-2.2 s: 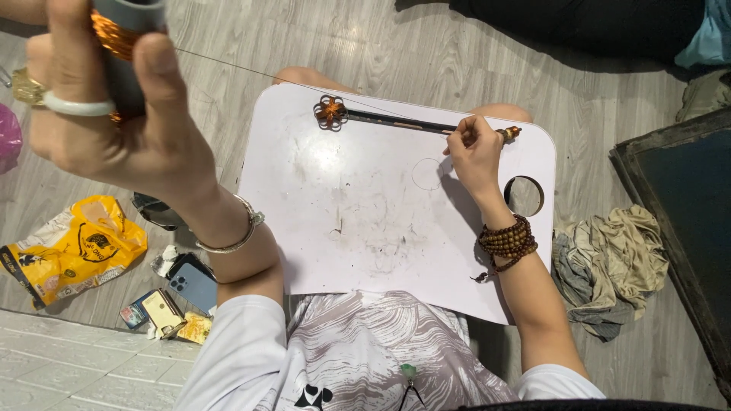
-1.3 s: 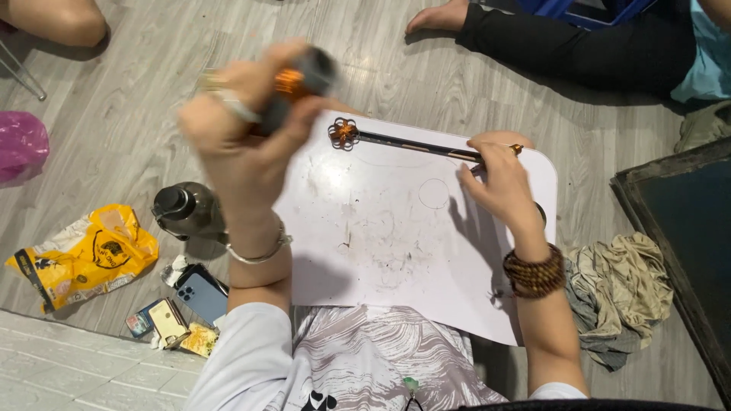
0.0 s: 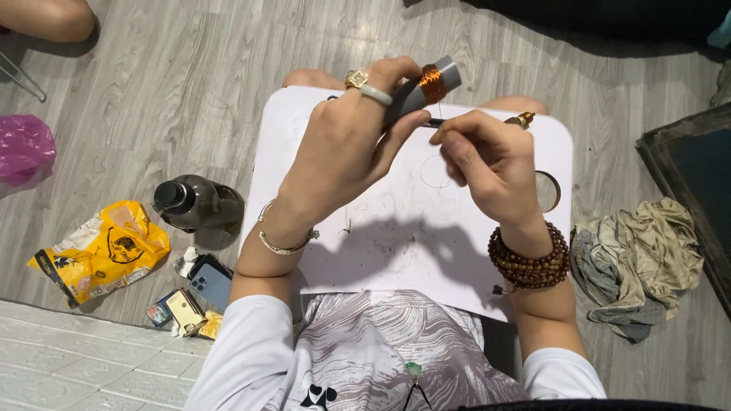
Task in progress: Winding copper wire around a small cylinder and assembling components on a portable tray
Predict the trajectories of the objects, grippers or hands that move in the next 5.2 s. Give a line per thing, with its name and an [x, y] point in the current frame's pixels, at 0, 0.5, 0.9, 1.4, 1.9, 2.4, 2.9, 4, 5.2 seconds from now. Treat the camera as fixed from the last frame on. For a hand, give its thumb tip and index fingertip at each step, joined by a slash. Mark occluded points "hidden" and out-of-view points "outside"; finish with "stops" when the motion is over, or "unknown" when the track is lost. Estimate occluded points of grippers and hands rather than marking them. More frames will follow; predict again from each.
gray tube wound with copper wire: [418, 91] [403, 154] [422, 77] [416, 75] [419, 94] [429, 95] [427, 91] [431, 96] [429, 98]
left hand: [422, 119]/[413, 71] [404, 165]/[386, 155] [418, 93]/[427, 45] [420, 87]/[425, 35] [443, 111]/[437, 63] [449, 114]/[446, 67] [449, 111]/[443, 63] [451, 114]/[447, 69] [451, 114]/[447, 73]
right hand: [445, 139]/[439, 142] [427, 145]/[421, 146] [441, 135]/[438, 131] [450, 127]/[442, 119] [449, 124]/[445, 120] [443, 119]/[439, 119] [451, 128]/[458, 103] [443, 124]/[453, 111] [445, 134]/[453, 117]

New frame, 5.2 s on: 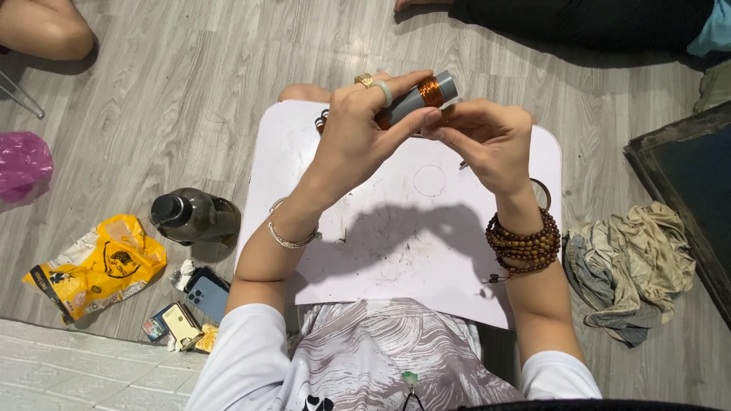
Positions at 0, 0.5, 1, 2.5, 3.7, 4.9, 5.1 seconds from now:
gray tube wound with copper wire: [416, 100] [419, 102] [419, 109] [419, 121] [413, 121] [400, 104] [404, 99]
left hand: [437, 116]/[432, 76] [438, 118]/[436, 82] [434, 124]/[436, 87] [432, 136]/[431, 104] [428, 136]/[426, 107] [421, 119]/[417, 96] [428, 114]/[427, 82]
right hand: [434, 135]/[440, 118] [433, 139]/[450, 108] [440, 148]/[439, 127] [438, 153]/[427, 154] [442, 142]/[437, 137] [447, 148]/[450, 142] [445, 146]/[448, 142]

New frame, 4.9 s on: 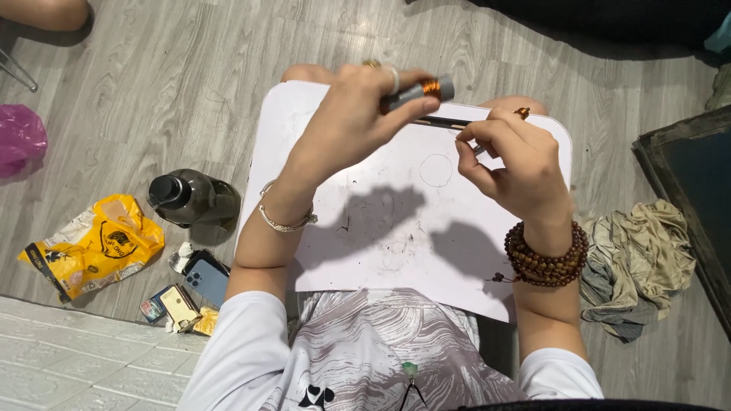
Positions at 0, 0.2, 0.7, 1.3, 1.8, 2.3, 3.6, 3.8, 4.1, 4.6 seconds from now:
gray tube wound with copper wire: [415, 94] [420, 88] [429, 94] [415, 103] [427, 101] [412, 103] [417, 171] [417, 160] [430, 115] [425, 104]
left hand: [436, 110]/[432, 86] [444, 105]/[445, 71] [450, 117]/[446, 66] [435, 124]/[435, 74] [447, 123]/[448, 71] [432, 127]/[430, 71] [428, 183]/[427, 157] [424, 169]/[415, 145] [424, 130]/[419, 100] [441, 120]/[441, 69]
right hand: [459, 141]/[463, 136] [457, 139]/[462, 136] [447, 122]/[453, 119] [461, 130]/[459, 99] [446, 133]/[443, 126] [437, 107]/[436, 101] [450, 139]/[454, 139] [447, 137]/[450, 137] [452, 125]/[454, 125] [456, 120]/[456, 127]

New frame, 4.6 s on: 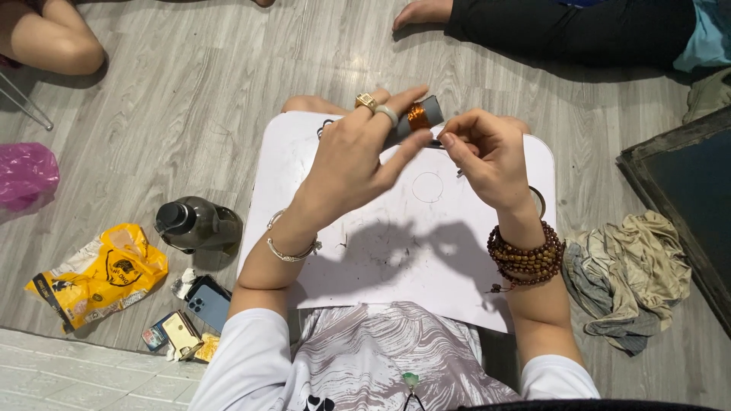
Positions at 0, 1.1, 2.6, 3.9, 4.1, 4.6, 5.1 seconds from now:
gray tube wound with copper wire: [409, 121] [414, 114] [388, 138] [355, 147] [340, 147] [338, 161] [359, 169]
wooden-handled tool with brass end: [461, 171] [461, 171] [461, 171] [486, 130] [479, 122] [453, 119] [422, 141]
left hand: [424, 135]/[422, 89] [434, 124]/[421, 91] [416, 156]/[407, 119] [389, 172]/[378, 128] [375, 172]/[365, 129] [371, 189]/[363, 142] [390, 194]/[384, 155]
right hand: [440, 134]/[441, 140] [440, 137]/[437, 132] [427, 120]/[425, 123] [396, 148]/[399, 154] [387, 160]/[391, 167] [434, 118]/[435, 103] [427, 152]/[421, 137]

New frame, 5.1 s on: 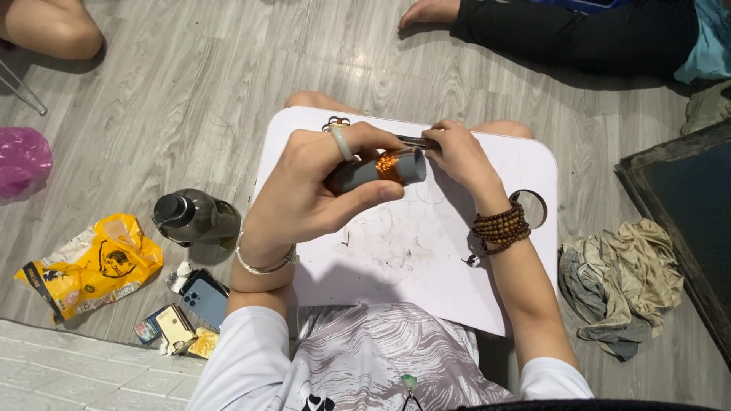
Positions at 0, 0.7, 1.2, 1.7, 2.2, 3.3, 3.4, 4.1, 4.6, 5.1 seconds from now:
gray tube wound with copper wire: [375, 170] [414, 197] [428, 124] [423, 120] [411, 186] [430, 122] [430, 116] [433, 115] [437, 117] [442, 125]
wooden-handled tool with brass end: [429, 143] [450, 140] [450, 140] [450, 140] [450, 140] [449, 160] [446, 158] hidden hidden hidden
left hand: [405, 196]/[400, 157] [429, 214]/[430, 181] [432, 147]/[425, 114] [422, 143]/[419, 113] [411, 196]/[409, 176] [445, 136]/[445, 106] [445, 127]/[440, 101] [446, 126]/[447, 94] [447, 125]/[453, 94] [453, 133]/[457, 101]
right hand: [431, 153]/[425, 138] [431, 161]/[423, 168] [452, 162]/[439, 173] [442, 150]/[432, 158] [439, 154]/[432, 162] [443, 136]/[433, 140] [445, 138]/[438, 138] [458, 141]/[456, 131] [459, 136]/[451, 130] [461, 137]/[449, 142]

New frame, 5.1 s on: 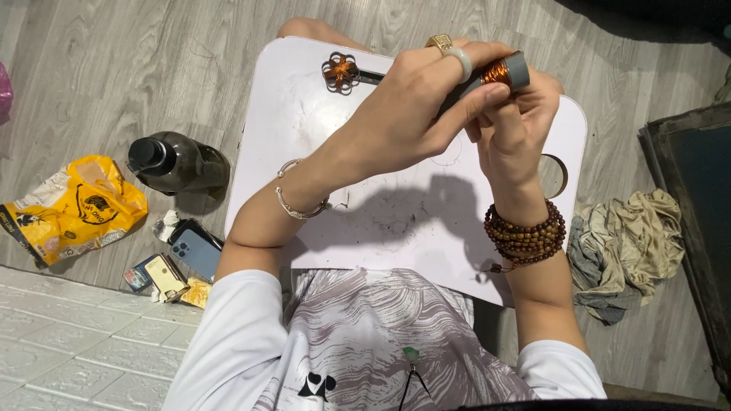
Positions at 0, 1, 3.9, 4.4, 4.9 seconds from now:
gray tube wound with copper wire: [483, 82] [460, 93] hidden [426, 58] [433, 67]
wooden-handled tool with brass end: hidden hidden [489, 150] [460, 116] [454, 120]
left hand: [496, 94]/[508, 51] [482, 111]/[496, 68] unknown
right hand: [505, 100]/[482, 103] [447, 100]/[446, 96] [408, 111]/[396, 117] [427, 109]/[410, 97] [429, 110]/[415, 101]

